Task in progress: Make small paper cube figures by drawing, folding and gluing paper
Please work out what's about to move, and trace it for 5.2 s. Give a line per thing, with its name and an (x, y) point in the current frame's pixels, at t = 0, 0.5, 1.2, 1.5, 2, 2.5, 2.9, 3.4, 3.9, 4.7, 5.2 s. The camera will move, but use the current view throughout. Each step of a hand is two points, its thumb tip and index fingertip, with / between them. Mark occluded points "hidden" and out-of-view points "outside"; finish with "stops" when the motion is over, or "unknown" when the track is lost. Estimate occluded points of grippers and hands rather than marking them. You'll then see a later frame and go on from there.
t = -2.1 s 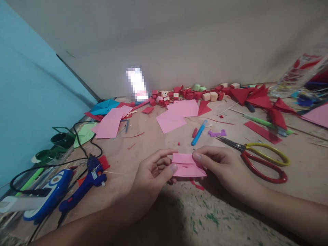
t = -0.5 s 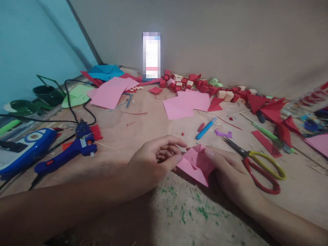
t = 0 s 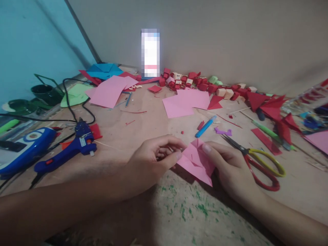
folded pink paper: (196, 161) (200, 162) (201, 162) (196, 162) (192, 162) (190, 164) (189, 170) (188, 171) (189, 168) (191, 166) (190, 155)
left hand: (182, 153)/(187, 150) (185, 166)/(193, 164) (190, 166)/(181, 159) (191, 163)/(182, 158) (185, 156)/(182, 156) (183, 156)/(183, 161) (183, 157)/(186, 165) (182, 159)/(184, 167) (185, 156)/(182, 166) (186, 164)/(191, 154) (184, 153)/(180, 149)
right hand: (200, 145)/(209, 167) (197, 145)/(190, 150) (204, 148)/(190, 153) (192, 159)/(188, 152) (192, 157)/(187, 156) (191, 155)/(186, 159) (190, 158)/(185, 163) (190, 159)/(186, 168) (193, 156)/(190, 167) (197, 150)/(190, 155) (195, 155)/(189, 140)

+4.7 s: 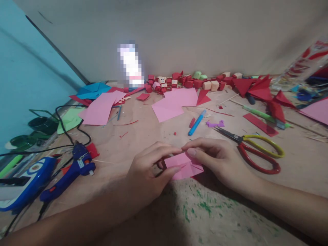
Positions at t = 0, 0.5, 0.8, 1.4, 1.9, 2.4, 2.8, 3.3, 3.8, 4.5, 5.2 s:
folded pink paper: (183, 166) (180, 155) (179, 155) (180, 156) (181, 157) (180, 156) (182, 157) (183, 165) (182, 166) (183, 168) (181, 159)
left hand: (179, 165)/(182, 153) (175, 154)/(172, 151) (174, 153)/(174, 152) (171, 153)/(174, 145) (178, 162)/(176, 144) (180, 161)/(179, 146) (181, 163)/(177, 150) (179, 162)/(180, 166) (178, 163)/(177, 171) (177, 165)/(174, 172) (177, 153)/(173, 154)
right hand: (186, 149)/(182, 155) (183, 155)/(178, 141) (185, 152)/(179, 141) (185, 148)/(180, 148) (186, 148)/(186, 151) (181, 152)/(182, 161) (181, 156)/(183, 162) (183, 159)/(188, 169) (184, 152)/(181, 142) (178, 159)/(183, 159) (187, 151)/(184, 146)

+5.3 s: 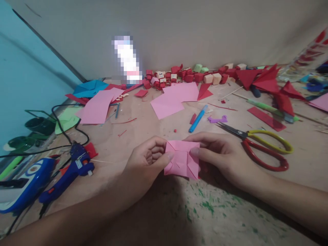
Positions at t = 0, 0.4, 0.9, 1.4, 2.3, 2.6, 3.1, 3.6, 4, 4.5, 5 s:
folded pink paper: (182, 159) (182, 160) (184, 159) (186, 157) (173, 150) (173, 150) (173, 148) (179, 148) (177, 152) (181, 161) (182, 163)
left hand: (177, 153)/(174, 152) (175, 152)/(170, 147) (174, 157)/(166, 158) (174, 157)/(172, 155) (170, 148)/(169, 151) (166, 149)/(160, 159) (171, 148)/(169, 151) (174, 146)/(171, 147) (167, 143)/(167, 141) (175, 149)/(174, 149) (172, 152)/(176, 150)
right hand: (187, 151)/(183, 145) (190, 149)/(181, 143) (183, 156)/(183, 157) (186, 152)/(184, 157) (192, 142)/(196, 140) (192, 167)/(187, 167) (186, 149)/(194, 160) (192, 141)/(190, 137) (188, 150)/(190, 153) (185, 155)/(182, 153) (190, 149)/(182, 147)

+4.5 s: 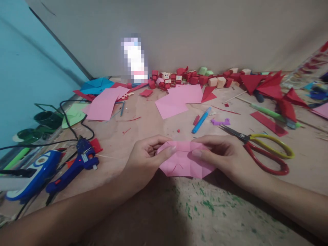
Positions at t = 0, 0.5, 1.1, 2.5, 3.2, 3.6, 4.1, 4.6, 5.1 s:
folded pink paper: (184, 160) (185, 162) (184, 156) (188, 143) (192, 151) (190, 155) (190, 159) (188, 158) (183, 155)
left hand: (179, 148)/(178, 148) (176, 151)/(180, 149) (176, 154)/(178, 146) (179, 149)/(175, 152) (180, 155)/(172, 148) (182, 161)/(182, 150) (180, 151)/(183, 150) (177, 151)/(183, 148) (177, 153)/(177, 142)
right hand: (189, 154)/(186, 152) (193, 148)/(186, 146) (189, 151)/(187, 157) (200, 145)/(197, 138) (197, 141)/(198, 149) (192, 147)/(191, 147) (187, 163)/(184, 152) (191, 152)/(185, 147) (188, 152)/(183, 146)

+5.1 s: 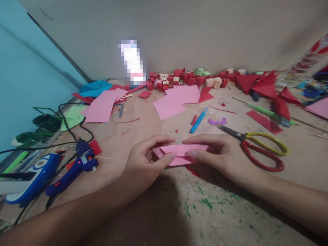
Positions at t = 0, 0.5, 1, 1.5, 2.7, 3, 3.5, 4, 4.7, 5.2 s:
folded pink paper: (180, 154) (180, 154) (185, 160) (187, 150) (190, 162) (187, 168) (186, 177) (194, 174) (193, 176) (189, 177)
left hand: (175, 152)/(175, 142) (171, 145)/(173, 153) (177, 153)/(177, 161) (180, 154)/(174, 146) (182, 156)/(180, 151) (180, 156)/(181, 155) (186, 160)/(180, 154) (182, 156)/(182, 152) (185, 157)/(183, 154) (180, 159)/(180, 157)
right hand: (185, 151)/(181, 145) (187, 147)/(187, 151) (189, 148)/(191, 153) (191, 146)/(194, 154) (188, 149)/(186, 156) (186, 153)/(181, 155) (181, 159)/(176, 160) (184, 153)/(182, 158) (183, 156)/(183, 162) (183, 157)/(181, 160)

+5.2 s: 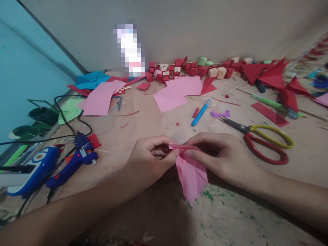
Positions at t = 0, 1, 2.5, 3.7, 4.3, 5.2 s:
folded pink paper: (191, 170) (192, 162) (184, 169) (182, 173) (182, 165) (175, 152)
left hand: (182, 152)/(182, 150) (183, 150)/(185, 145) (179, 152)/(183, 151) (177, 149)/(178, 153) (171, 147)/(175, 147) (167, 150)/(175, 145)
right hand: (185, 150)/(183, 153) (187, 148)/(189, 149) (186, 149)/(182, 150) (184, 154)/(184, 153) (186, 158)/(180, 136) (184, 172)/(175, 161)

